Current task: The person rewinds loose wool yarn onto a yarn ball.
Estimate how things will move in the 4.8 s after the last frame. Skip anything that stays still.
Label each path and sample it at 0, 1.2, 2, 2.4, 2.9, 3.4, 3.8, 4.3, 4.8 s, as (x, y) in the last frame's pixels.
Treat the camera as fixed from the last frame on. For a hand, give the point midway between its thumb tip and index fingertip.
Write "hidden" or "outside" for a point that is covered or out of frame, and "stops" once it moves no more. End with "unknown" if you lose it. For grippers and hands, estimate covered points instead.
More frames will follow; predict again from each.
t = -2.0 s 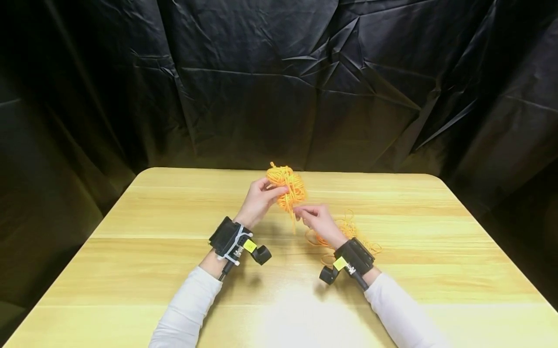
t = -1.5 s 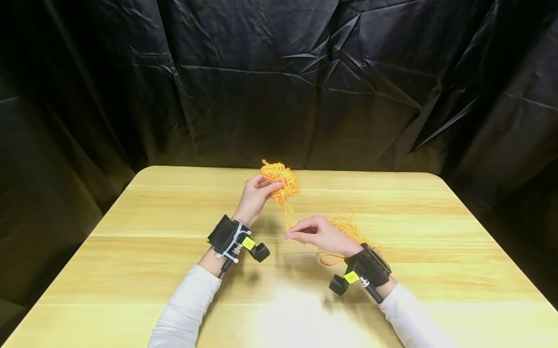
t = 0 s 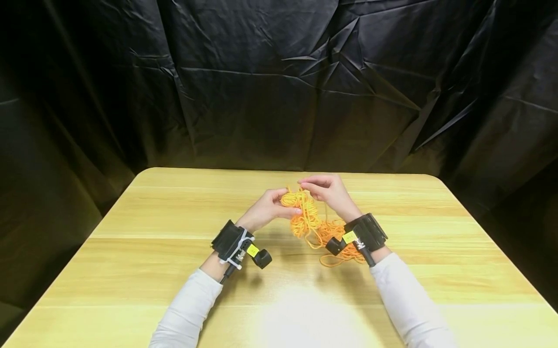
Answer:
orange yarn ball: (301, 211) (289, 189) (291, 201) (299, 211) (296, 198) (293, 192) (292, 197) (302, 210) (306, 209)
left hand: (295, 206) (279, 184) (284, 195) (291, 204) (286, 192) (282, 186) (285, 192) (293, 204) (296, 202)
right hand: (295, 184) (287, 228) (294, 176) (295, 169) (295, 211) (286, 225) (294, 210) (300, 173) (301, 181)

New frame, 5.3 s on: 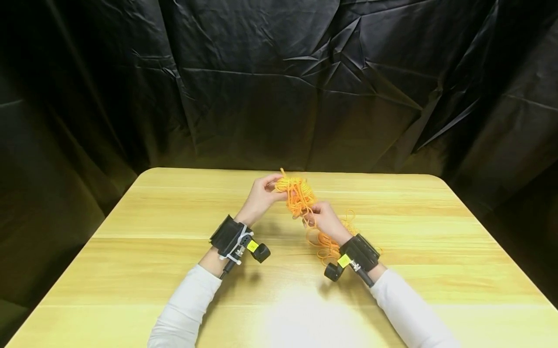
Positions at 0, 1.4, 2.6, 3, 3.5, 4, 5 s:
orange yarn ball: (297, 194) (299, 211) (292, 194) (291, 198) (297, 208) (300, 217) (295, 200)
left hand: (284, 187) (290, 204) (279, 188) (279, 191) (288, 199) (292, 206) (283, 193)
right hand: (296, 217) (297, 176) (291, 232) (291, 222) (296, 187) (297, 176) (288, 226)

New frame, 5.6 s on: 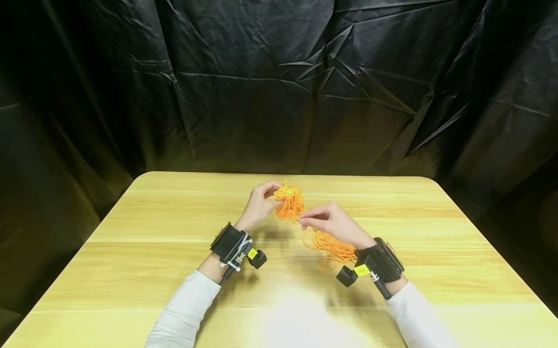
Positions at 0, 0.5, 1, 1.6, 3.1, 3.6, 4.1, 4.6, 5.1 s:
orange yarn ball: (289, 202) (298, 215) (300, 218) (295, 203) (285, 203) (285, 206) (288, 209) (291, 211) (297, 217)
left hand: (279, 196) (287, 205) (288, 205) (282, 197) (279, 195) (282, 200) (283, 202) (286, 207) (290, 211)
right hand: (293, 222) (291, 194) (292, 188) (296, 203) (290, 225) (282, 218) (285, 211) (286, 205) (284, 202)

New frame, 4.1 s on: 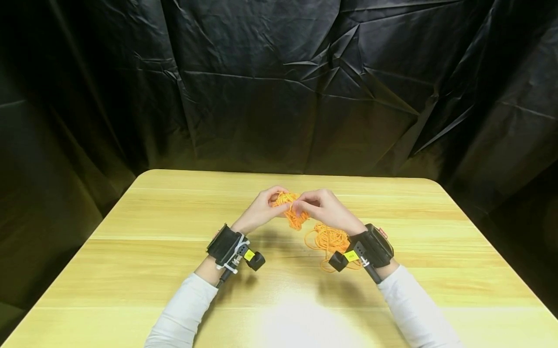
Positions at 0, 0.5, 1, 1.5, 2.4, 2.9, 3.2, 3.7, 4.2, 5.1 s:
orange yarn ball: (291, 209) (294, 211) (300, 217) (295, 215) (295, 215) (301, 225) (301, 217) (296, 202) (297, 208) (299, 230)
left hand: (286, 202) (289, 206) (293, 211) (287, 208) (290, 210) (294, 219) (291, 211) (285, 197) (287, 203) (293, 224)
right hand: (289, 211) (290, 205) (288, 202) (314, 230) (290, 213) (291, 204) (292, 200) (302, 206) (308, 182) (292, 205)

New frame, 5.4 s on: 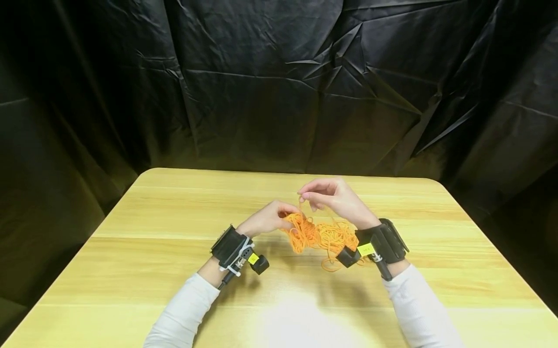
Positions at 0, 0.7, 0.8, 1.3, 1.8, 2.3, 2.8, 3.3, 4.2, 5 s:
orange yarn ball: (302, 232) (303, 242) (303, 236) (285, 222) (289, 218) (283, 203) (287, 212) (301, 227) (298, 199) (293, 193)
left hand: (296, 226) (296, 233) (294, 228) (278, 215) (284, 210) (274, 198) (281, 205) (293, 216) (285, 193) (279, 193)
right hand: (295, 196) (307, 179) (306, 186) (325, 194) (288, 211) (302, 216) (292, 225) (287, 204) (301, 202) (290, 201)

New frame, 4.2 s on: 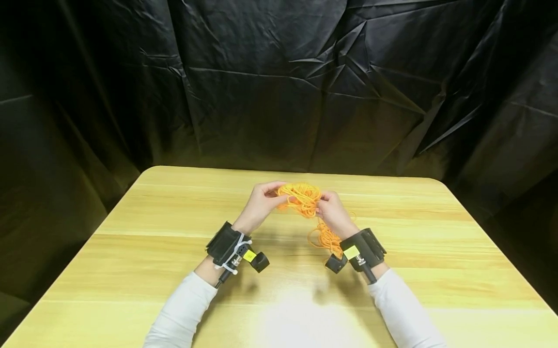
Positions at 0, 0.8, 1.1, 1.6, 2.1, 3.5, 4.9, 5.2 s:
orange yarn ball: (300, 198) (295, 192) (297, 193) (298, 204) (303, 221) (302, 214) (295, 197) (301, 207)
loose orange yarn: (330, 241) (340, 244) (344, 242) (334, 243) (337, 240) (337, 243) (340, 243) (343, 240)
left hand: (287, 192) (282, 192) (285, 195) (287, 198) (294, 214) (292, 206) (281, 193) (287, 201)
right hand: (304, 201) (293, 200) (289, 209) (297, 214) (299, 204) (294, 224) (294, 218) (291, 227)

